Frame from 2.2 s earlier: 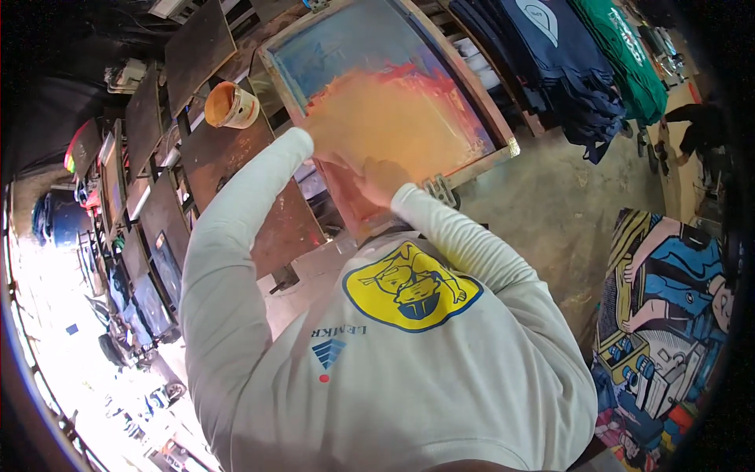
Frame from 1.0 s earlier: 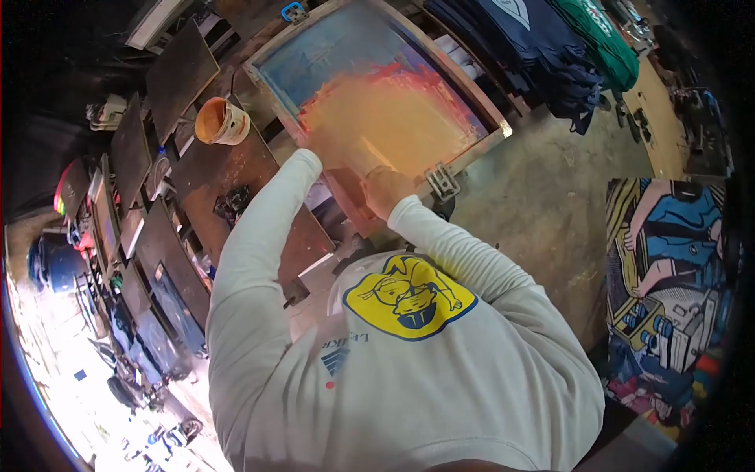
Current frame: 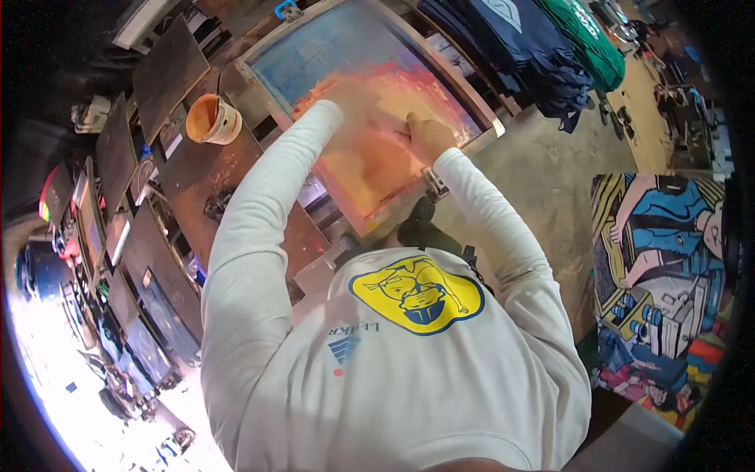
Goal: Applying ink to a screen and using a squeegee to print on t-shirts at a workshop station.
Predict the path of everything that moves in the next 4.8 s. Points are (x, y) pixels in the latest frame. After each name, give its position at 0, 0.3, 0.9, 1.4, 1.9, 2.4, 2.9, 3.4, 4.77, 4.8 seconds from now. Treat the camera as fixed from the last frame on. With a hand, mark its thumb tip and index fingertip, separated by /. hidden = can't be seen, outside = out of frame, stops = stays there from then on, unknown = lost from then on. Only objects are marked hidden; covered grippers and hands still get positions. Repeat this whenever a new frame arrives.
wooden squeegee: (388, 124) (376, 145) (371, 163) (463, 155) (541, 137) (450, 80) (424, 96) (428, 98) (351, 97) (348, 92)
left hand: (369, 129)/(369, 107) (360, 134)/(364, 120) (352, 163)/(349, 140) (451, 180)/(465, 158) (463, 146)/(460, 119) (375, 114)/(371, 108) (343, 140)/(341, 139) (344, 105)/(344, 103) (322, 108)/(336, 85) (321, 98)/(336, 75)
right hand: (399, 137)/(413, 129) (394, 153)/(406, 149) (388, 180)/(395, 157) (476, 179)/(497, 154) (531, 161)/(539, 155) (463, 110)/(470, 85) (430, 117)/(436, 108) (431, 128)/(442, 119) (375, 113)/(365, 98) (373, 104)/(360, 88)

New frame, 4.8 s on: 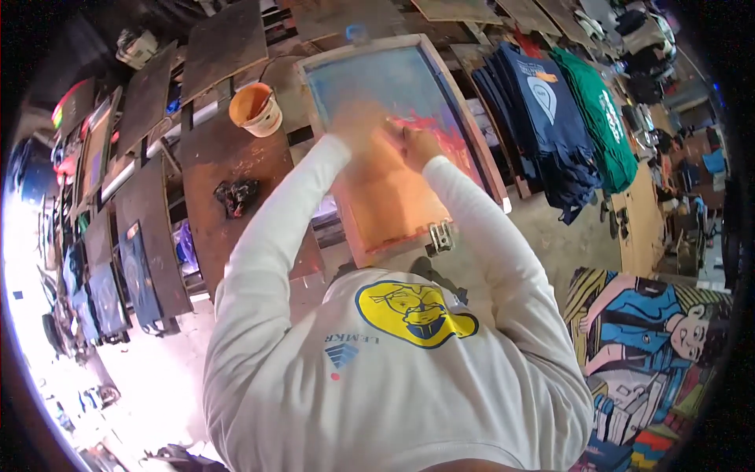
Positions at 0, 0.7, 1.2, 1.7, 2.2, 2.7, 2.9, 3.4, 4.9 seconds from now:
wooden squeegee: (388, 133) (398, 214) (380, 162) (366, 173) (392, 179) (353, 173) (368, 170) (355, 170) (481, 182)
left hand: (365, 131)/(385, 115) (387, 228)/(370, 207) (363, 172)/(355, 174) (398, 200)/(368, 197) (412, 201)/(376, 192) (376, 194)/(342, 193) (389, 196)/(355, 191) (378, 195)/(345, 191) (329, 229)/(365, 203)
right hand: (404, 151)/(398, 132) (421, 214)/(410, 203) (397, 155)/(391, 150) (362, 156)/(350, 156) (395, 158)/(382, 157) (347, 152)/(341, 152) (371, 147)/(366, 147) (351, 150)/(346, 150) (480, 230)/(460, 210)

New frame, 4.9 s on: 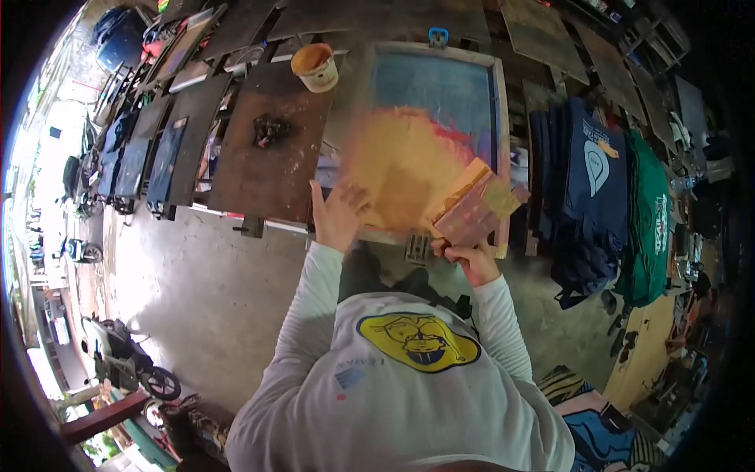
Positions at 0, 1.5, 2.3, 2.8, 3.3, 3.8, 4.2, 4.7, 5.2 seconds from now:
wooden squeegee: (477, 206) (440, 203) (476, 168) (457, 167) (411, 156) (398, 186) (404, 134) (403, 170) (402, 161)
left hand: (311, 181)/(356, 175) (388, 172)/(389, 152) (430, 187)/(421, 170) (436, 177)/(423, 156) (387, 148)/(400, 122) (375, 190)/(379, 175) (388, 127)/(397, 111) (390, 168)/(387, 163) (382, 158)/(382, 142)
right hand: (453, 253)/(444, 225) (425, 220)/(424, 221) (479, 190)/(486, 168) (466, 184)/(460, 185) (422, 171)/(434, 161) (411, 196)/(417, 188) (421, 142)/(428, 138) (419, 181)/(424, 174) (416, 161)/(424, 161)

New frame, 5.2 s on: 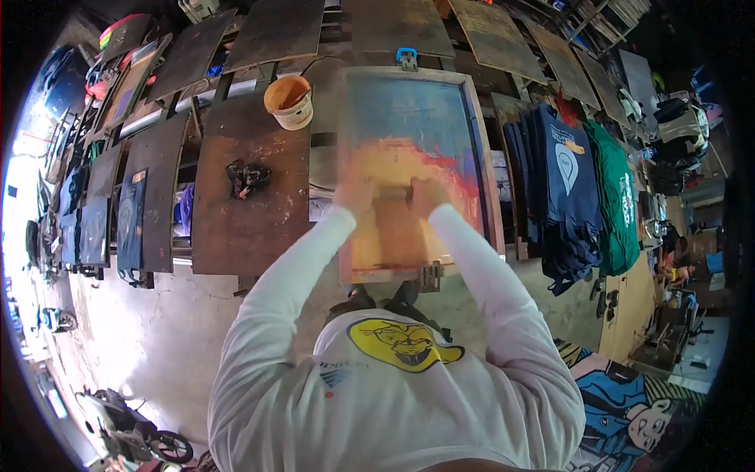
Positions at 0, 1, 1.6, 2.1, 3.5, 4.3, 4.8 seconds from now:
wooden squeegee: (393, 194) (389, 216) (388, 214) (392, 150) (397, 157) (411, 169) (408, 210)
left hand: (372, 193)/(368, 176) (378, 225)/(368, 214) (385, 224)/(367, 214) (388, 154)/(375, 148) (384, 163)/(375, 154) (395, 172)/(391, 166) (389, 213)/(385, 207)
right hand: (409, 192)/(415, 190) (413, 213)/(413, 207) (410, 214)/(412, 206) (410, 157)/(412, 153) (420, 164)/(422, 157) (430, 178)/(435, 178) (428, 217)/(433, 214)

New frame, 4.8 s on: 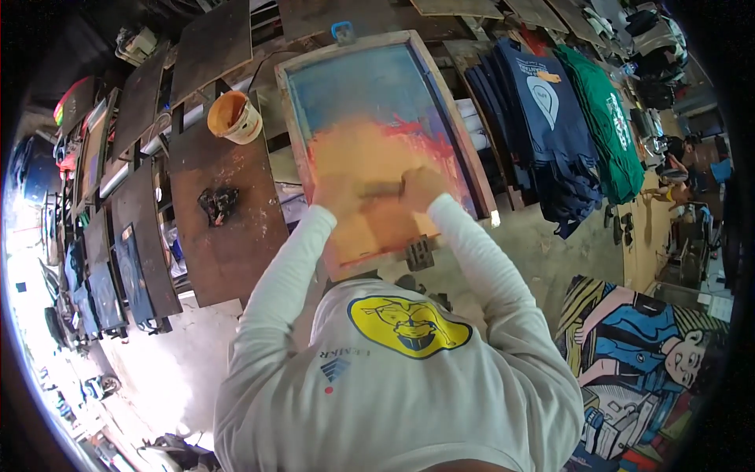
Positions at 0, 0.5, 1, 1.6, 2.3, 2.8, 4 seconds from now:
wooden squeegee: (381, 189) (387, 186) (384, 131) (380, 128) (378, 129) (372, 137) (341, 126)
left hand: (361, 198)/(355, 193) (367, 192)/(361, 179) (363, 136)/(361, 127) (366, 132)/(363, 129) (365, 135)/(356, 130) (359, 148)/(347, 139) (341, 142)/(318, 135)
right hand: (404, 191)/(409, 186) (407, 187)/(413, 183) (404, 134)/(408, 133) (399, 130)/(404, 130) (400, 131)/(404, 131) (394, 140)/(401, 140) (358, 121)/(362, 116)

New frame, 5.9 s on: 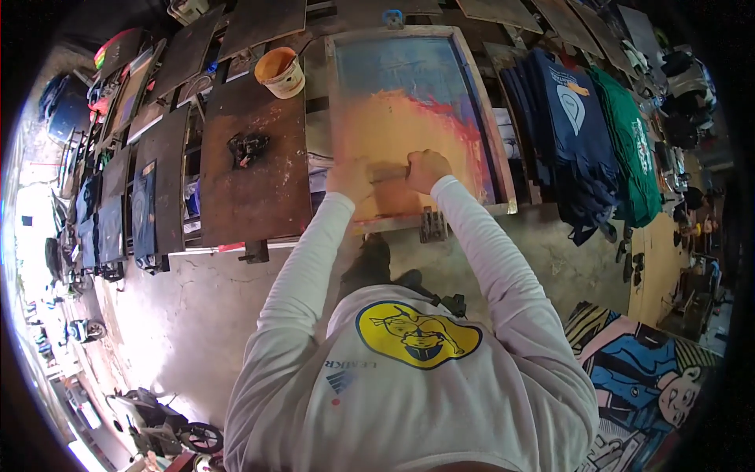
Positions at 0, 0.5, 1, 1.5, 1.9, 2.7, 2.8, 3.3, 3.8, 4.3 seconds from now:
wooden squeegee: (388, 172) (387, 161) (388, 152) (386, 159) (407, 121) (460, 139) (459, 144) (385, 156) (433, 164) (390, 136)
left hand: (369, 179)/(363, 165) (377, 175)/(359, 160) (378, 168)/(365, 147) (366, 170)/(360, 149) (398, 125)/(395, 107) (444, 135)/(450, 122) (443, 138)/(451, 126) (385, 147)/(394, 129) (426, 164)/(442, 153) (383, 130)/(392, 116)
right hand: (410, 171)/(415, 165) (399, 168)/(411, 157) (409, 158)/(413, 151) (407, 159)/(411, 155) (431, 128)/(434, 130) (456, 153)/(468, 162) (458, 155)/(469, 165) (387, 167)/(399, 177) (430, 181)/(437, 170) (398, 145)/(401, 134)

